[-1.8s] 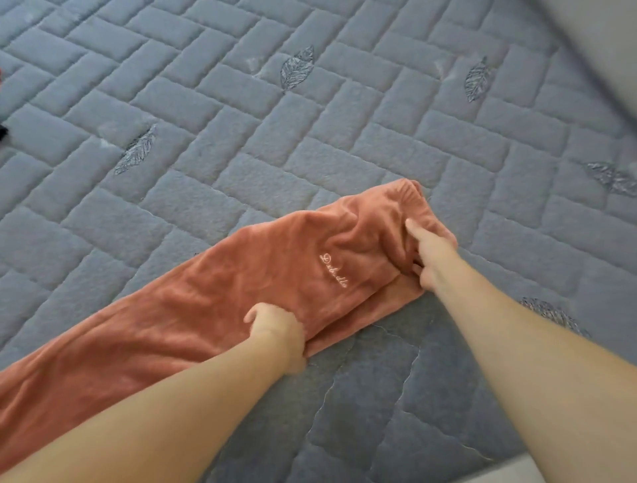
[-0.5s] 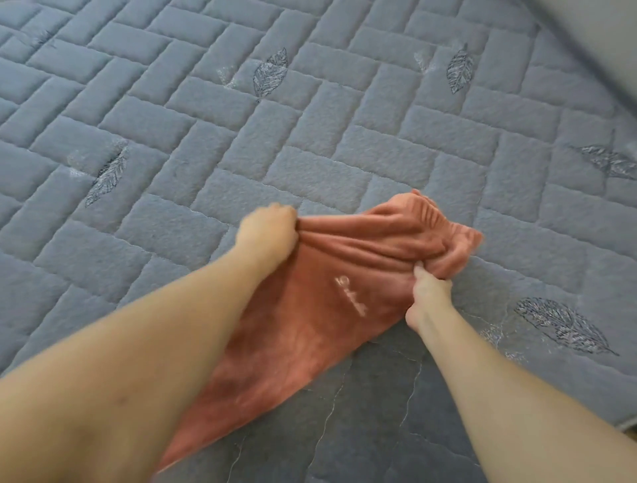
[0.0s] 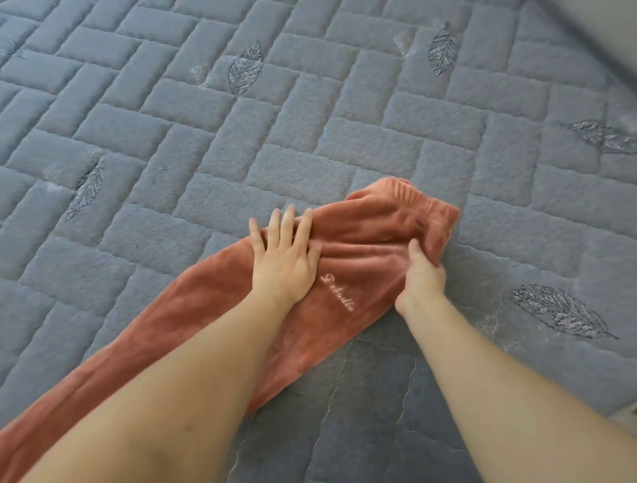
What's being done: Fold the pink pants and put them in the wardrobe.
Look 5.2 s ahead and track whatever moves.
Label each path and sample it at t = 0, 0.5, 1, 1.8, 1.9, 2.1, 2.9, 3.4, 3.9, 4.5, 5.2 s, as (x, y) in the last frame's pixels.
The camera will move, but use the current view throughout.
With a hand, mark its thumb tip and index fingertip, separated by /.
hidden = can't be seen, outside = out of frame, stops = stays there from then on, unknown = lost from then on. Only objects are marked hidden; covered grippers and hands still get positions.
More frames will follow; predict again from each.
pink velour pants: (274, 344) (214, 335) (159, 382) (91, 421) (110, 407) (184, 370) (315, 284) (315, 288) (298, 336) (295, 335) (304, 332)
left hand: (318, 245)/(306, 215) (138, 356)/(125, 323) outside outside outside (58, 325)/(50, 325) (265, 263)/(259, 240) (216, 332)/(213, 318) (179, 403)/(187, 407) (195, 393)/(198, 391) (158, 355)/(166, 356)
right hand: (408, 237)/(416, 244) (245, 347)/(263, 348) outside outside outside/(44, 476) (155, 435)/(130, 426) (359, 302)/(385, 310) (252, 377)/(259, 376) (262, 427)/(311, 426) (300, 420)/(315, 432) (299, 422)/(324, 423)

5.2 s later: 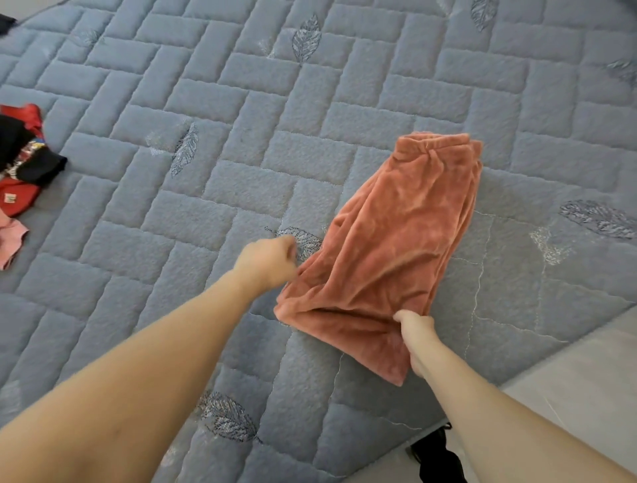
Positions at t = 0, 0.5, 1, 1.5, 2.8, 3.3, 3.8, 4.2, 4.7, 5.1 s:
pink velour pants: (388, 249) (391, 252) (383, 251) (388, 248) (377, 273) (584, 147) hidden hidden hidden hidden
left hand: (289, 259)/(292, 261) (373, 246)/(360, 258) (364, 231)/(361, 239) (321, 329)/(345, 294) (372, 212)/(363, 237) outside unknown
right hand: (395, 313)/(409, 319) (412, 278)/(423, 293) (415, 290)/(420, 298) (369, 317)/(378, 314) (432, 210)/(425, 238) outside unknown

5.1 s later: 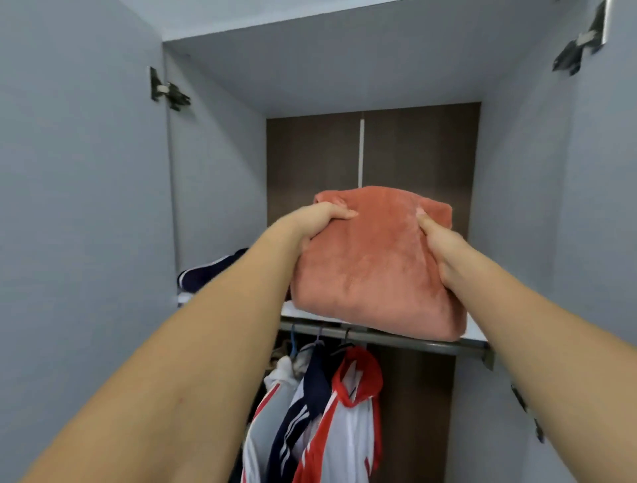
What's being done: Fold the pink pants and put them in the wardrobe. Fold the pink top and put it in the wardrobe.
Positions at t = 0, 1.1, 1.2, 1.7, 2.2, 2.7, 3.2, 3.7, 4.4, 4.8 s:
pink velour pants: (378, 262) (447, 289) (449, 291) (454, 292) (460, 273) (460, 273) hidden hidden hidden hidden
left hand: (355, 219)/(355, 223) (431, 255)/(428, 250) (431, 260)/(428, 256) (435, 262)/(431, 259) (317, 240)/(311, 220) (111, 301)/(94, 259) unknown
right hand: (410, 205)/(411, 228) (453, 249)/(458, 258) (454, 250)/(458, 260) (459, 256)/(463, 263) (368, 233)/(375, 225) (186, 311)/(190, 294) unknown

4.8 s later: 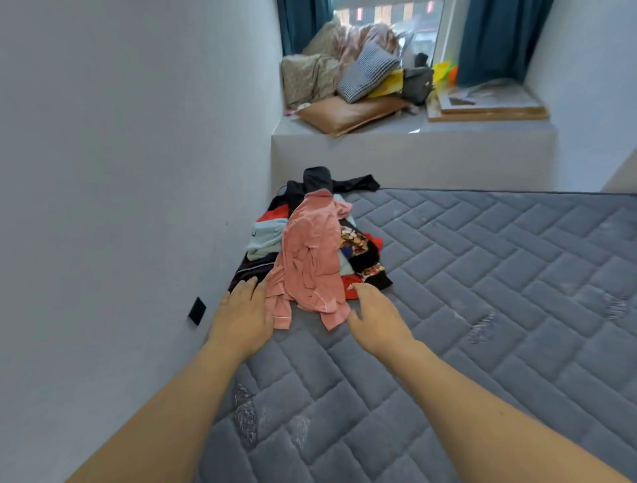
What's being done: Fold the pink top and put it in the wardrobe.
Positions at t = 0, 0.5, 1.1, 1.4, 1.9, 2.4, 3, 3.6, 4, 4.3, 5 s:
pink button-up pajama top: (311, 254) (311, 254) (308, 262) (311, 267) (306, 396) (320, 435) (336, 482) outside outside outside outside
left hand: (270, 305)/(264, 274) (305, 317)/(303, 300) (304, 312)/(302, 304) (305, 317)/(302, 315) outside (305, 451)/(307, 441) (314, 388)/(306, 382) (318, 391)/(327, 384) (430, 468)/(468, 457) unknown
right hand: (353, 310)/(353, 295) (324, 315)/(326, 299) (328, 312)/(328, 301) (328, 318)/(329, 315) outside (345, 425)/(342, 417) (376, 392)/(379, 366) (356, 371)/(349, 381) outside unknown

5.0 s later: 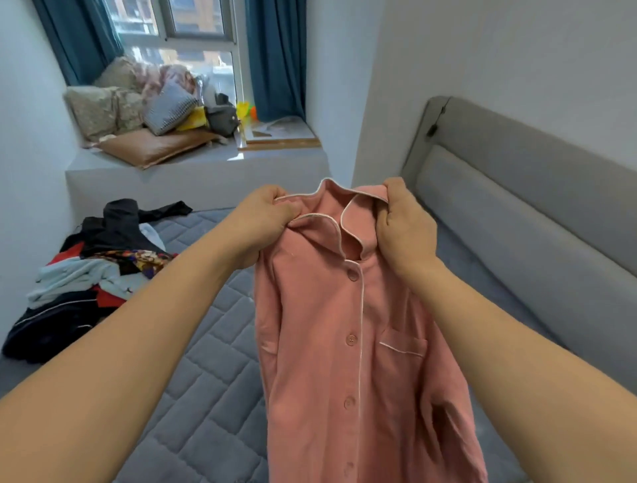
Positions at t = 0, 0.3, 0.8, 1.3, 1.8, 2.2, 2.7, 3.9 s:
pink button-up pajama top: (353, 359) (328, 335) (324, 371) (314, 366) (286, 364) (295, 372) (330, 372) (341, 354)
left hand: (299, 206)/(298, 207) (294, 246)/(288, 243) (267, 397)/(261, 382) (236, 415)/(238, 420) (130, 392)/(130, 395) (170, 390)/(168, 383) (317, 341)/(317, 335) (383, 333)/(380, 331)
right hand: (387, 200)/(385, 192) (345, 237)/(348, 224) (289, 371)/(296, 356) (288, 370)/(297, 354) (225, 376)/(223, 357) (279, 356)/(282, 340) (365, 359)/(370, 359) (405, 358)/(404, 346)

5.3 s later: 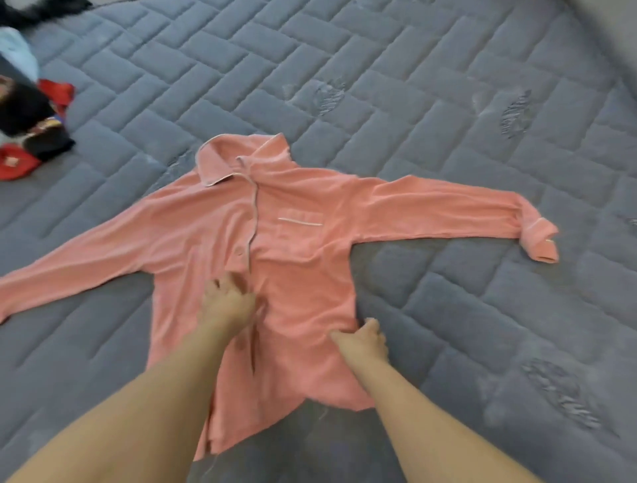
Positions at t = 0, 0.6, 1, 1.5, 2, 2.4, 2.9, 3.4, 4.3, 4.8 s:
pink button-up pajama top: (259, 279) (223, 326) (229, 358) (259, 305) (256, 264) (254, 255) (243, 270) (240, 298) (161, 290) (221, 308)
left hand: (248, 293)/(232, 278) (112, 414)/(114, 419) (123, 447)/(106, 424) (230, 261)/(210, 239) (232, 190)/(214, 177) (236, 162)/(231, 156) (213, 166)/(209, 163) (168, 256)/(169, 234) outside (148, 162)/(168, 170)
right hand: (332, 330)/(365, 326) (346, 405)/(366, 391) (340, 438)/(365, 405) (275, 242)/(298, 214) (273, 171)/(290, 164) (289, 175)/(290, 166) (287, 171)/(285, 165) (241, 231)/(252, 199) (74, 298)/(91, 261) (297, 257)/(310, 237)

